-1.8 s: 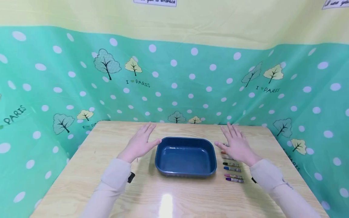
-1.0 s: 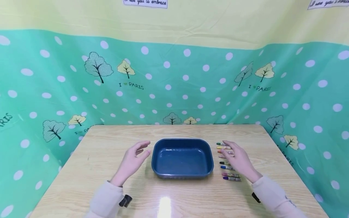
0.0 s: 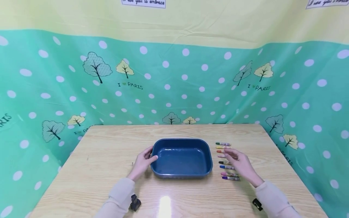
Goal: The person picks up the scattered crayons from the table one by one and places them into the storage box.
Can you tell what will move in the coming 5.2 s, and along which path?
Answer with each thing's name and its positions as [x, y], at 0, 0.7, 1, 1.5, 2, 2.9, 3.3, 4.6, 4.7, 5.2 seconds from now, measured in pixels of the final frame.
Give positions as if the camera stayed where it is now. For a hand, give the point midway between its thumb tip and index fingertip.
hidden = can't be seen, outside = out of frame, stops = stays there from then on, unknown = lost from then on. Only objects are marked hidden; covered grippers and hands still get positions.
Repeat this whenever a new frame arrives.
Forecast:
green crayon: [223, 144] [223, 144] [223, 144] [223, 143] [222, 143] [216, 139] [203, 137] [185, 153] [185, 153] [185, 150]
right hand: [224, 152] [226, 146] [228, 138] [224, 141] [222, 144] [216, 140] [203, 138] [185, 153] [185, 153] [184, 148]

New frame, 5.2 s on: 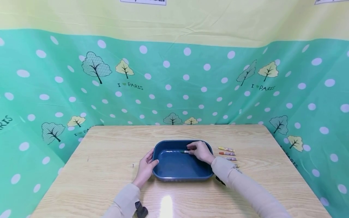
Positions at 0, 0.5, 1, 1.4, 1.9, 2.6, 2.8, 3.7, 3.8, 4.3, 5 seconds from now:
yellow crayon: [226, 149] [226, 149] [226, 149] [226, 149] [225, 148] [217, 137] [205, 139] [187, 150] [187, 152] stops
right hand: [186, 150] [186, 146] [214, 135] [224, 146] [226, 149] [218, 138] [206, 140] [186, 151] [187, 152] [187, 151] [194, 140]

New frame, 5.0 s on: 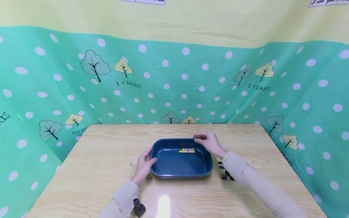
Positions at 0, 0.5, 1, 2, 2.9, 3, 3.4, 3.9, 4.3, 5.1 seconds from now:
orange crayon: [224, 152] [224, 152] [223, 152] [203, 140] [185, 153] stops
right hand: [192, 139] [213, 145] [221, 152] [202, 141] [182, 154] [183, 153] [184, 149] [201, 142] [217, 149] [223, 157]

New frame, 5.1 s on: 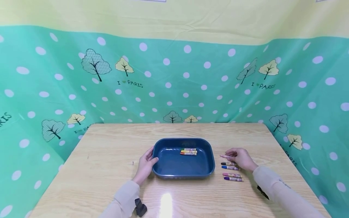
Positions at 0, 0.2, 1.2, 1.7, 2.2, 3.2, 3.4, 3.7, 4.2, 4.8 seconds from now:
pale pink crayon: [226, 157] [227, 152] [195, 148] [187, 149] [187, 154] [190, 161] stops
right hand: [226, 157] [226, 154] [195, 148] [185, 150] [185, 154] [186, 147] [193, 144] [208, 143] [226, 156] [230, 164]

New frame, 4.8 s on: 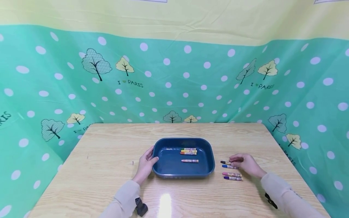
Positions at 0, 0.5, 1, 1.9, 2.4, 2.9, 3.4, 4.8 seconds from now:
black crayon: [228, 163] [228, 161] [221, 148] [190, 148] [186, 154] [187, 155] stops
right hand: [230, 163] [229, 162] [223, 150] [193, 149] [186, 155] [187, 154] [186, 150] [226, 162]

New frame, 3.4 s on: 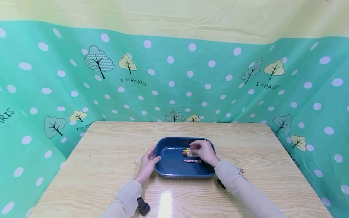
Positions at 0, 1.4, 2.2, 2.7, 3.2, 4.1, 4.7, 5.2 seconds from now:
blue crayon: [234, 168] [234, 168] [232, 163] [219, 148] [199, 148] [190, 157] stops
right hand: [189, 150] [229, 162] [230, 163] [216, 149] [196, 148] [186, 157] [186, 154] [202, 151]

